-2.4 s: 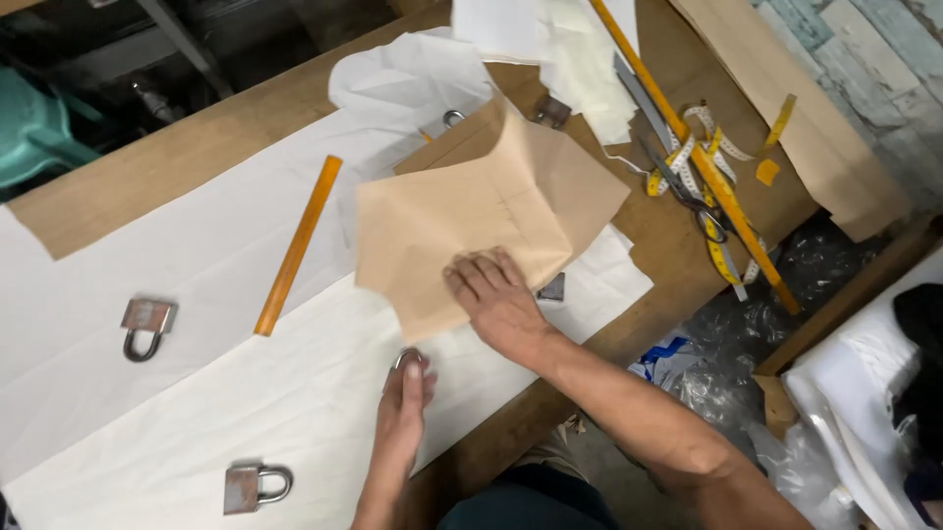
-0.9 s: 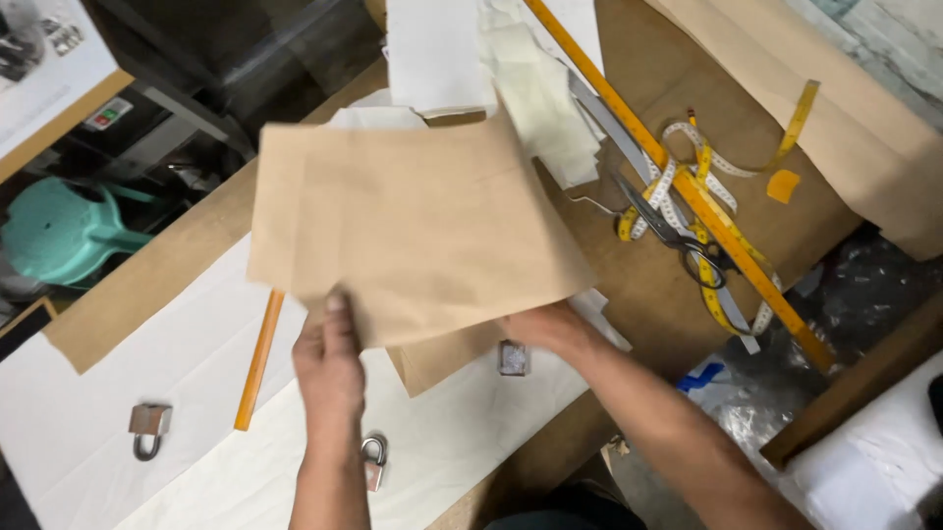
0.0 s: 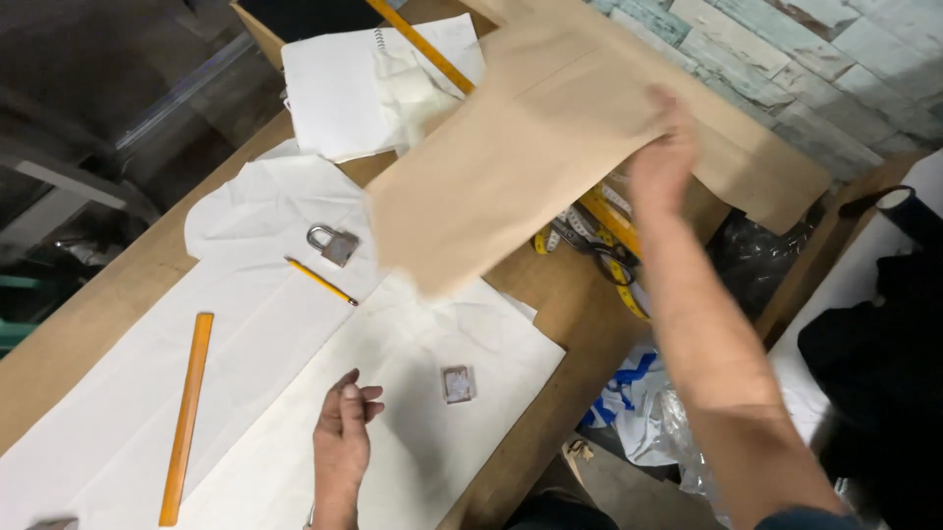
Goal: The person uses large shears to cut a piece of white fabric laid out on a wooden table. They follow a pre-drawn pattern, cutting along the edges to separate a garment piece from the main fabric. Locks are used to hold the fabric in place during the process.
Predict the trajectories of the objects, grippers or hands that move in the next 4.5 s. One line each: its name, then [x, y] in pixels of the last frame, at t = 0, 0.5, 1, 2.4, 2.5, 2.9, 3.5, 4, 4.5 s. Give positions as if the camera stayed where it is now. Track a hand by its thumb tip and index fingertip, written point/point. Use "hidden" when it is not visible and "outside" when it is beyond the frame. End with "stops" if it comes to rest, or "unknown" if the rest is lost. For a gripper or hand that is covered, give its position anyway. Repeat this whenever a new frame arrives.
brown paper pattern: [516, 155] [694, 108] [692, 157] stops
large metal shears: [597, 247] [597, 247] [557, 229] outside outside outside outside outside outside
left hand: [349, 388]/[360, 374] [419, 470]/[425, 453] outside outside outside outside outside outside outside
right hand: [660, 120]/[651, 94] [733, 191]/[733, 188] [563, 252]/[575, 239] outside outside outside outside outside outside

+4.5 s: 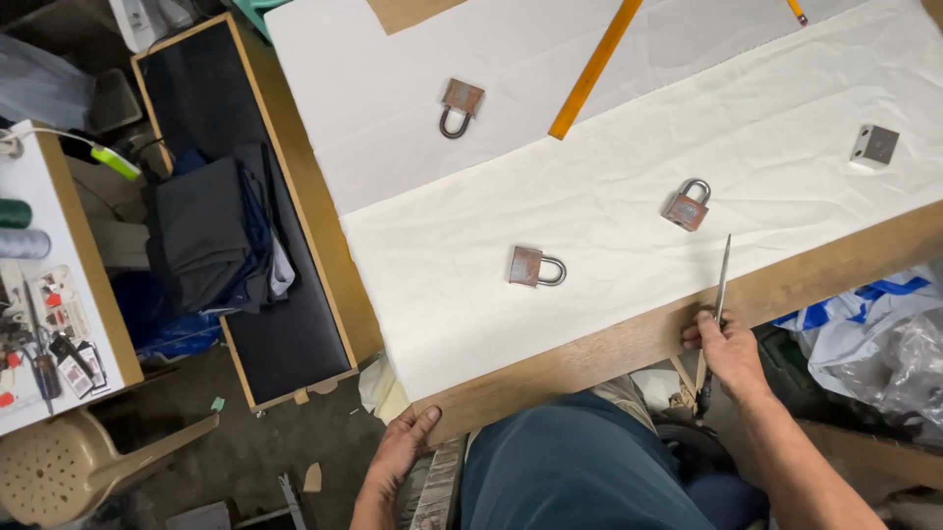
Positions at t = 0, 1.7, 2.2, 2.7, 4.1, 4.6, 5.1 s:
large metal shears: [715, 321] [924, 260] outside outside outside outside outside
left hand: [435, 408]/[441, 400] [780, 350]/[760, 339] outside outside outside outside outside
right hand: [701, 312]/[695, 326] [923, 257]/[901, 269] outside outside outside stops

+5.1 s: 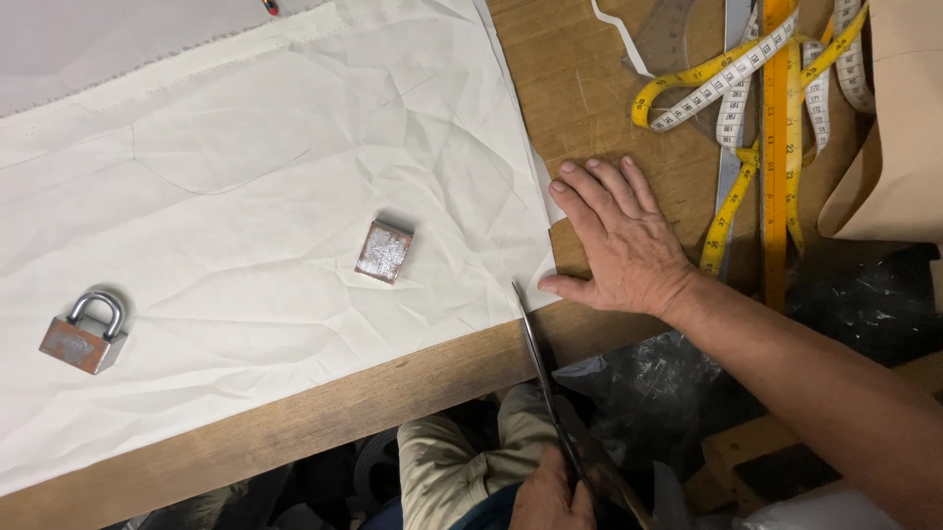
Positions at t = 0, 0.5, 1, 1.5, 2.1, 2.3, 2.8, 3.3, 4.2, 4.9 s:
large metal shears: [550, 400] [548, 394] [539, 389] [527, 391] [510, 388] [508, 383] [496, 381] [478, 371] [448, 360] [435, 354]
left hand: [588, 473]/[583, 455] [586, 469]/[579, 451] [577, 466]/[569, 445] [557, 473]/[563, 447] [531, 478]/[526, 454] [525, 472]/[524, 455] [509, 469]/[500, 455] [480, 462]/[480, 432] [431, 448]/[408, 434] [411, 432]/[391, 423]

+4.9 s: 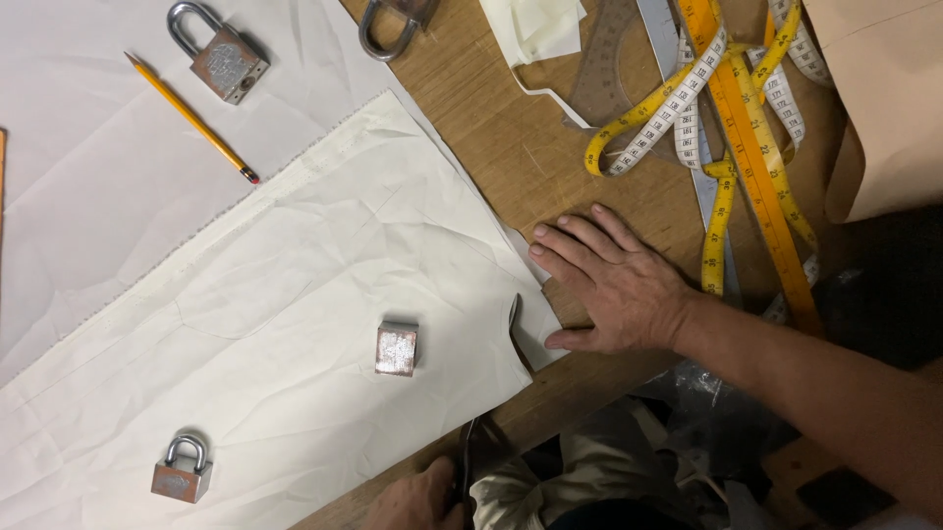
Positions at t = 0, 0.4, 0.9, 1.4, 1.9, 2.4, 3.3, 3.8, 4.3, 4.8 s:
large metal shears: [471, 423] [466, 425] [461, 425] [467, 432] [604, 376] [607, 345] [599, 339] [601, 336] [584, 326] [579, 320]
left hand: [463, 504]/[444, 499] [452, 504]/[431, 485] [440, 486]/[426, 479] [456, 489]/[454, 484] [669, 468]/[644, 457] [676, 411]/[668, 405] [664, 414]/[663, 377] [666, 417]/[670, 383] [656, 391]/[653, 372] [644, 397]/[646, 364]
right hand: [544, 347]/[534, 246] [544, 346]/[534, 247] [546, 345]/[535, 245] [548, 348]/[536, 251] [484, 236]/[454, 197] stops

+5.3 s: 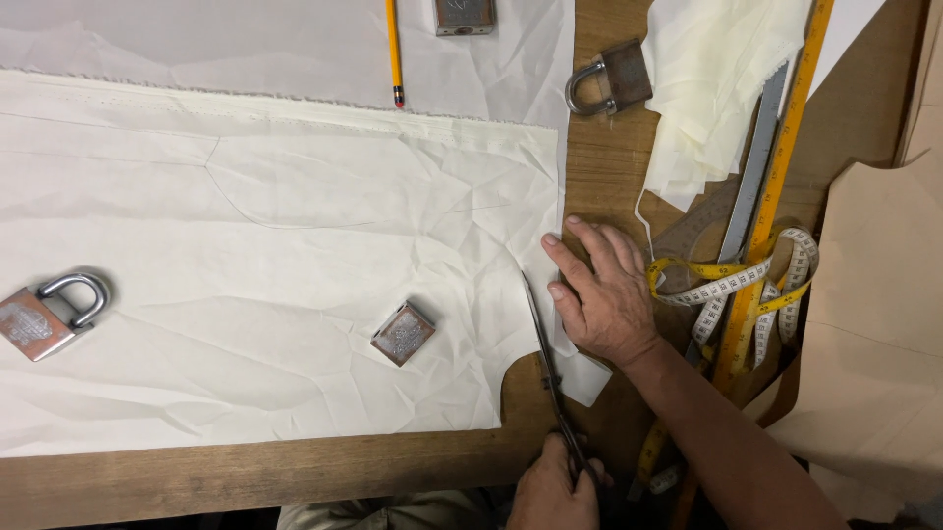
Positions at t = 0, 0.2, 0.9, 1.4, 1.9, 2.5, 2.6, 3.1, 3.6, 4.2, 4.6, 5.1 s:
large metal shears: [551, 383] [550, 374] [545, 362] [544, 350] [540, 331] [536, 323] [535, 320] [535, 321] [390, 502] outside outside outside
left hand: [580, 473]/[587, 460] [585, 456]/[587, 451] [579, 453]/[584, 434] [574, 441]/[582, 419] [572, 416]/[576, 413] [569, 401]/[564, 410] [563, 400]/[563, 405] [571, 401]/[572, 393] outside outside outside outside
right hand: [556, 285]/[549, 240] [557, 285]/[550, 240] [546, 285]/[548, 238] [545, 285]/[548, 236] [543, 283]/[546, 235] [541, 283]/[546, 236] [541, 283]/[546, 235] [541, 286]/[546, 236] [547, 287]/[542, 233] outside/[205, 506] outside outside

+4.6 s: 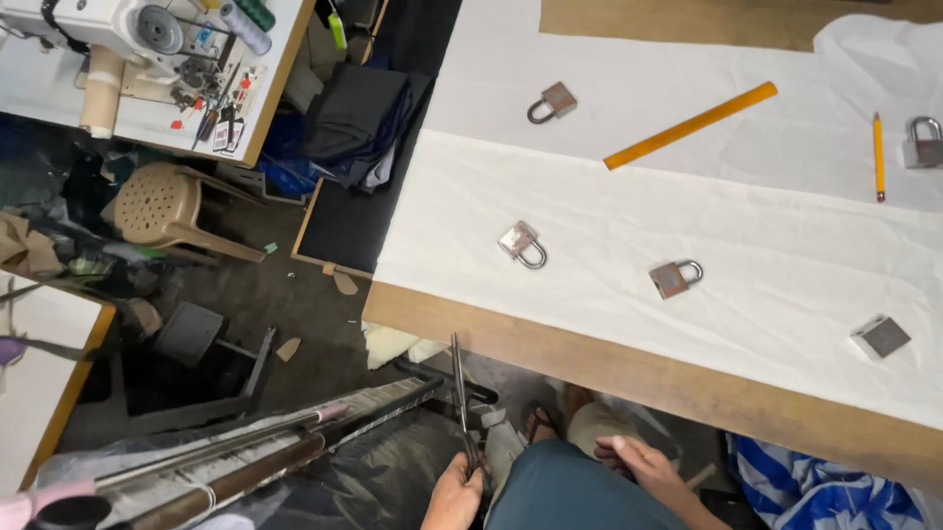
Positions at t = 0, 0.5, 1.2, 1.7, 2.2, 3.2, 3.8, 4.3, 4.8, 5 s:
large metal shears: [463, 412] [433, 359] [425, 334] [427, 319] [431, 322] [438, 287] [442, 275] [445, 258] [449, 241] [453, 231]
left hand: [480, 462]/[479, 461] [438, 417]/[436, 415] [403, 384]/[398, 384] [406, 361]/[415, 363] [407, 363]/[421, 367] [423, 324]/[425, 332] [429, 308]/[434, 316] [433, 289]/[438, 297] [436, 271]/[440, 281] [439, 261]/[444, 272]
right hand: [617, 437]/[600, 438] [554, 299]/[550, 287] [484, 270]/[484, 214] [484, 270]/[484, 214] [484, 268]/[483, 212] [484, 267]/[482, 209] [484, 263]/[482, 207] [487, 266]/[485, 203] [485, 250]/[488, 197] [489, 213]/[495, 162]

